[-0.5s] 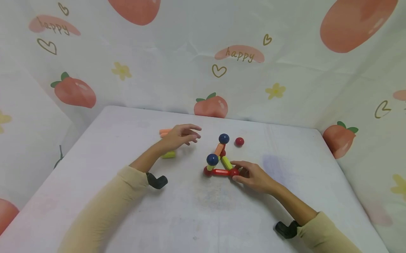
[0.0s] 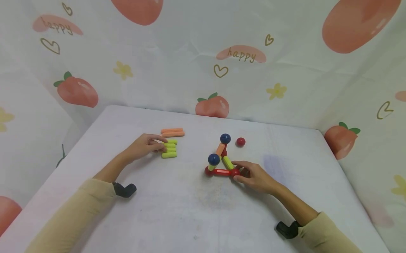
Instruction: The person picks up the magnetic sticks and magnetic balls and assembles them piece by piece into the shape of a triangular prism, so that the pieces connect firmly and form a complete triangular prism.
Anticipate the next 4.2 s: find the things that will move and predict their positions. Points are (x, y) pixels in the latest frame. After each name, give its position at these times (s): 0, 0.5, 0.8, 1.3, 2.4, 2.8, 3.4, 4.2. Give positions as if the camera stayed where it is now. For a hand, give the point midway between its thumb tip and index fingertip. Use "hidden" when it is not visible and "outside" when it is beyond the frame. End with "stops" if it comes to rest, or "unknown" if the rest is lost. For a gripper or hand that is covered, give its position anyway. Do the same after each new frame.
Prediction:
short yellow magnetic stick: (169, 155) (171, 156) (178, 151) (213, 142) (220, 148) (220, 148) (226, 145) (228, 144)
left hand: (162, 145) (165, 153) (175, 148) (209, 138) (210, 159) (211, 164) (210, 151) (203, 148)
right hand: (231, 173) (231, 173) (231, 172) (231, 173) (231, 173) (231, 173) (234, 162) (233, 162)

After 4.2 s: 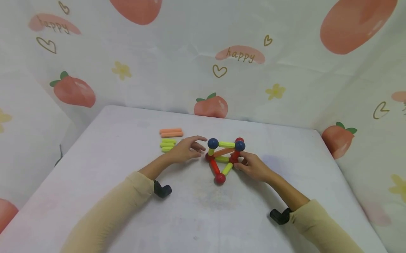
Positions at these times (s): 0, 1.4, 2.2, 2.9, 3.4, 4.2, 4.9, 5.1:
short yellow magnetic stick: (167, 150) (191, 157) (222, 172) stops
red magnetic ball: (239, 140) (239, 140) (239, 140) (239, 140) (239, 140) (241, 139) (249, 139) (235, 157)
left hand: (202, 148) (187, 155) (224, 168) (220, 173) (209, 157) stops
right hand: (232, 162) (232, 162) (232, 162) (231, 162) (231, 162) (238, 143) (245, 141) (233, 159)

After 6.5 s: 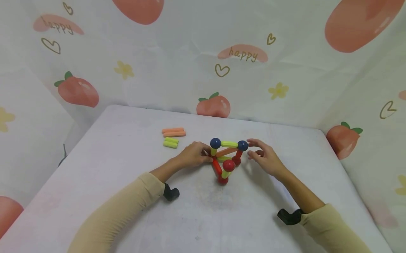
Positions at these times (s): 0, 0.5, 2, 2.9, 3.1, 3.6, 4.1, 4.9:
long orange magnetic stick: (174, 134) (174, 134) (174, 133) (201, 153) (208, 160) (213, 164) (218, 164) (219, 163)
left hand: (212, 159) (212, 159) (163, 132) (191, 143) (198, 149) (205, 152) (215, 145) (215, 147)
right hand: (246, 147) (235, 162) stops

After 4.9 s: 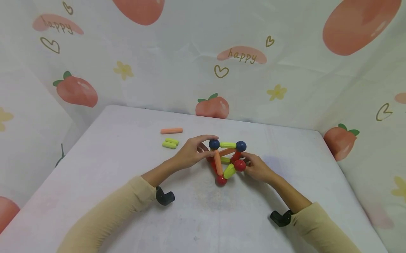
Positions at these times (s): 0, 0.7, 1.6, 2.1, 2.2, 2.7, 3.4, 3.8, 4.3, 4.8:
short yellow magnetic stick: (230, 172) (230, 172) (230, 172) (230, 172) (230, 172) (230, 172) (230, 172) (230, 172) (225, 175) (217, 165)
red magnetic ball: (240, 165) (240, 165) (240, 165) (240, 165) (240, 165) (240, 165) (240, 165) (240, 165) (231, 167) (223, 158)
long orange magnetic stick: (218, 163) (219, 167) (219, 167) (219, 167) (219, 167) (219, 167) (219, 167) (219, 167) (218, 164) (217, 155)
short yellow magnetic stick: (169, 145) (171, 146) (191, 154) (219, 157) (222, 156) (228, 157) (223, 155) (222, 154) (223, 154) (223, 146)
left hand: (214, 148) (170, 137) (190, 154) (216, 159) (220, 158) (225, 157) (217, 154) (214, 159) (219, 176) (214, 167)

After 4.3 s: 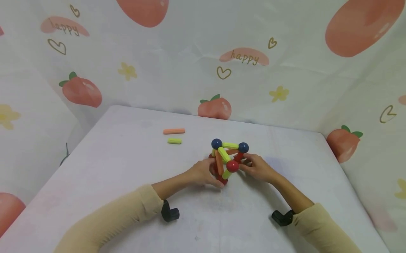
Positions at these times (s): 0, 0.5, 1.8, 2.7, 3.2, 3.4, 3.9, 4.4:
magnetic stick-and-ball frame: (226, 160) (229, 155) (227, 149) stops
short yellow magnetic stick: (230, 145) (236, 144) (237, 140) stops
short yellow magnetic stick: (227, 174) (219, 165) (213, 153) stops
red magnetic ball: (233, 166) (225, 158) (217, 145) stops
long orange magnetic stick: (219, 164) (219, 154) hidden hidden hidden hidden hidden hidden
short yellow magnetic stick: (225, 155) (225, 146) (224, 137) stops
long orange magnetic stick: (174, 131) (174, 131) (175, 131) (183, 134) (204, 156) (215, 161) (222, 162) (221, 161)
left hand: (221, 177) (216, 167) (164, 127) (168, 130) (191, 148) (201, 152) (209, 155) (210, 154)

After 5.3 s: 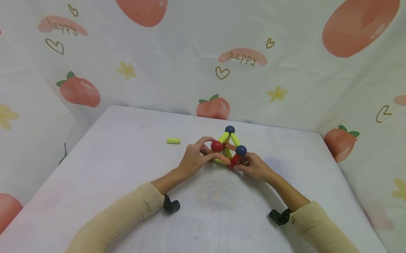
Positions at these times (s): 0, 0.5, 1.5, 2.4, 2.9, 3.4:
short yellow magnetic stick: (174, 141) (174, 141) (174, 141) (188, 130) (225, 146) (227, 147)
left hand: (215, 150) (218, 147) (195, 140) (184, 128) (223, 144) (225, 144)

